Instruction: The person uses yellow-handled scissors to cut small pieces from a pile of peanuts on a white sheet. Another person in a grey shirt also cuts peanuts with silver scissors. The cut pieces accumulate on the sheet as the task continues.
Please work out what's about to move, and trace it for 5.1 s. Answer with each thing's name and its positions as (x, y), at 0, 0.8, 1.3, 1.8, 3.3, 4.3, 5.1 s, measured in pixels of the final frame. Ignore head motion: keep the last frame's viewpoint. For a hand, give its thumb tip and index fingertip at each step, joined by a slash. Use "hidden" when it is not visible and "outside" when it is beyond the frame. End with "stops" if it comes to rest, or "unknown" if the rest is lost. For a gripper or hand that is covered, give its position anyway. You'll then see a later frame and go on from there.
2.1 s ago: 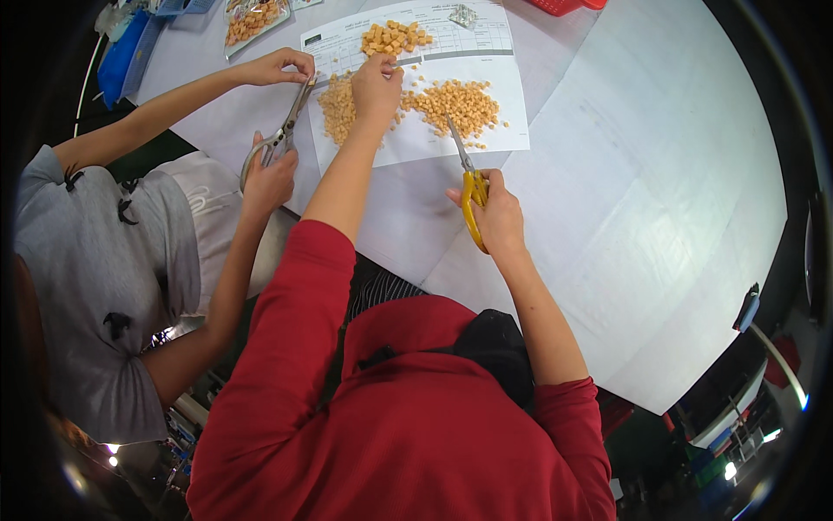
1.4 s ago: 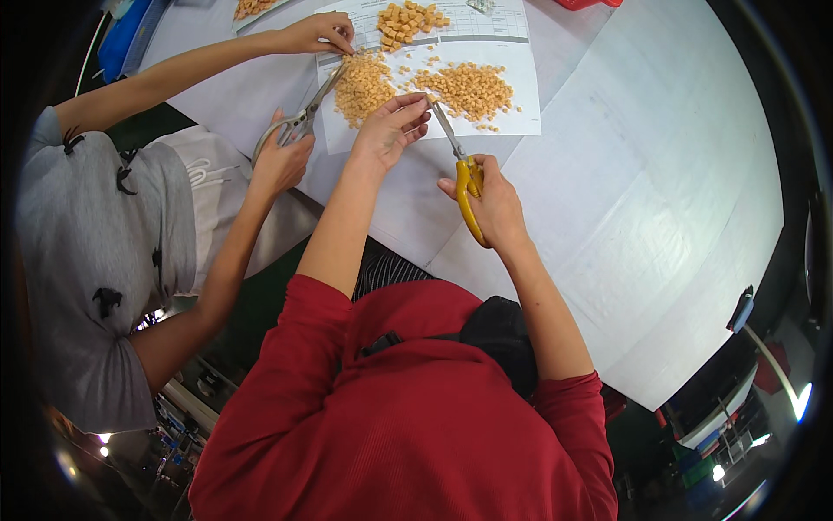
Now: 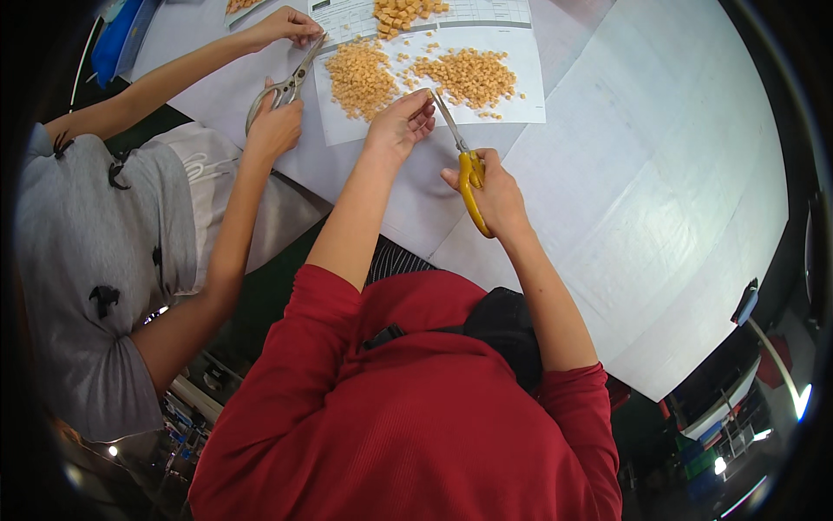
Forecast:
yellow-handled scissors: (466, 160) (465, 162) (465, 161) (489, 152) (475, 155) (490, 151) (477, 155)
left hand: (422, 93)/(425, 94) (430, 103)/(431, 100) (426, 100)/(426, 89) (436, 95)/(435, 84) (434, 82)/(436, 78) (436, 92)/(430, 87) (431, 89)/(434, 90)
right hand: (441, 172)/(477, 160) (440, 175)/(477, 168) (440, 176)/(478, 164) (463, 160)/(499, 156) (448, 169)/(488, 155) (464, 159)/(500, 152) (452, 172)/(488, 155)

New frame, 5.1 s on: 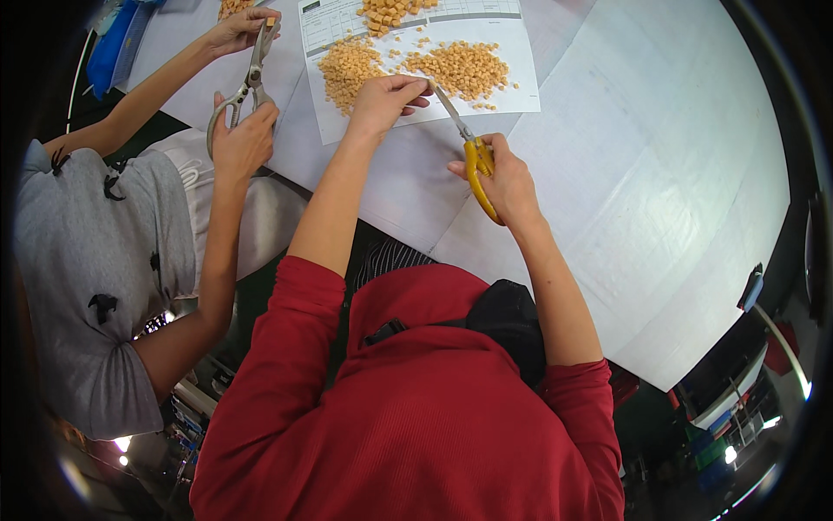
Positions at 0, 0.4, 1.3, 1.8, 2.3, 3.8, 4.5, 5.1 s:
yellow-handled scissors: (472, 147) (470, 148) (475, 147) (496, 142) (482, 147) (481, 140) (468, 156) (470, 156)
peanut: hidden hidden hidden hidden hidden (439, 59) (427, 86) (431, 90)
left hand: (423, 83)/(427, 84) (430, 92)/(428, 88) (427, 86)/(425, 75) (447, 86)/(439, 82) (436, 82)/(434, 78) (430, 57)/(429, 50) (418, 91)/(420, 84) (422, 93)/(425, 88)
right hand: (448, 166)/(484, 147) (446, 165)/(482, 153) (450, 162)/(489, 150) (469, 150)/(505, 144) (457, 160)/(495, 146) (452, 156)/(491, 139) (441, 175)/(482, 150) (444, 173)/(483, 155)

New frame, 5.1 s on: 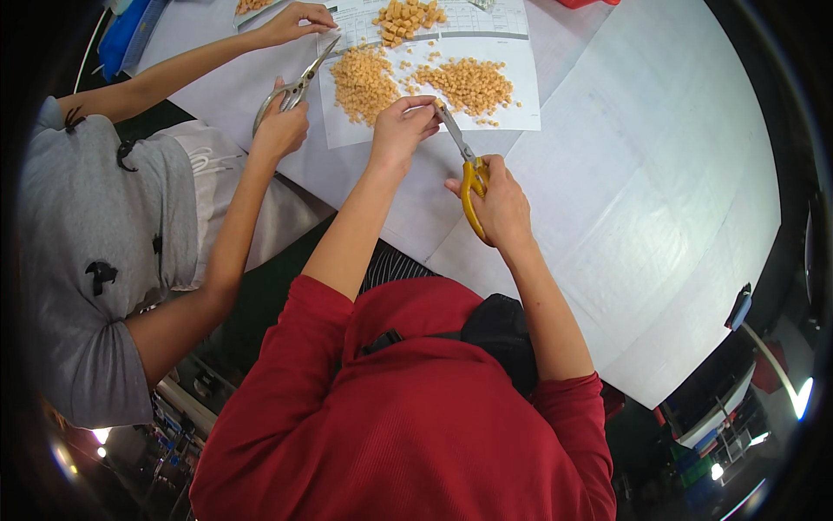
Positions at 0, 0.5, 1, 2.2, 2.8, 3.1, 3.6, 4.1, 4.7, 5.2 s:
yellow-handled scissors: (471, 168) (465, 170) (465, 169) (467, 171) (486, 157) (494, 157) (490, 157) (488, 159) (479, 163) (487, 163)
left hand: (430, 106)/(433, 101) (430, 112)/(430, 110) (426, 108)/(428, 104) (427, 110)/(427, 102) (435, 104)/(434, 98) (443, 108)/(440, 106) (443, 110)/(440, 105) (440, 110)/(438, 105) (440, 104)/(441, 104) (445, 120)/(435, 115)
right hand: (447, 183)/(484, 168) (443, 183)/(478, 175) (442, 183)/(478, 169) (443, 183)/(481, 173) (461, 166)/(497, 161) (469, 162)/(504, 160) (464, 165)/(501, 160) (463, 169)/(500, 160) (454, 177)/(491, 165) (465, 173)/(499, 167)

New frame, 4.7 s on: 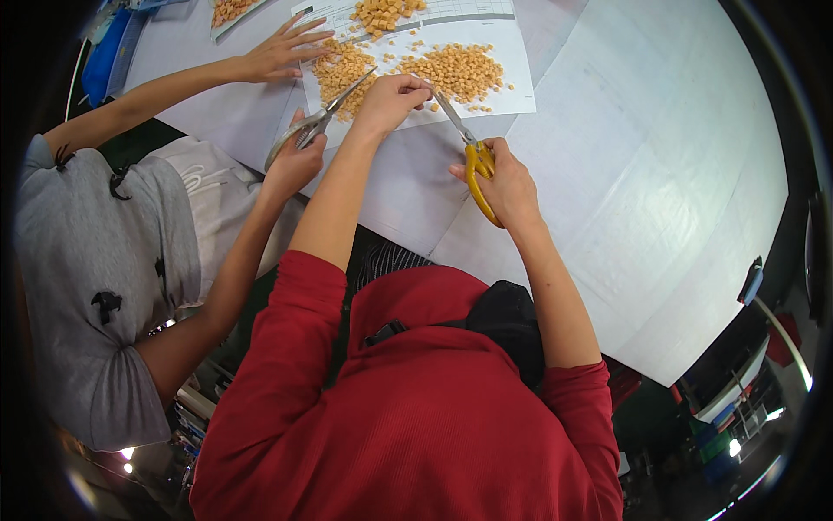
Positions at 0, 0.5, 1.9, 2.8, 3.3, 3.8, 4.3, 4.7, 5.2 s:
yellow-handled scissors: (474, 151) (482, 150) (471, 151) (486, 143) (494, 144) (474, 147) stops
left hand: (428, 94)/(430, 93) (436, 109)/(425, 105) (434, 87)/(432, 83) (433, 83)/(429, 74) (447, 81)/(444, 79) (433, 76)/(435, 75) (438, 78)/(433, 76) (410, 17)/(406, 11) (406, 13)/(403, 11)
right hand: (449, 168)/(487, 152) (460, 162)/(496, 153) (446, 164)/(484, 151) (460, 155)/(498, 147) (465, 154)/(504, 144) (449, 162)/(489, 144) (449, 159)/(482, 149) (459, 158)/(491, 153) (456, 161)/(489, 151)

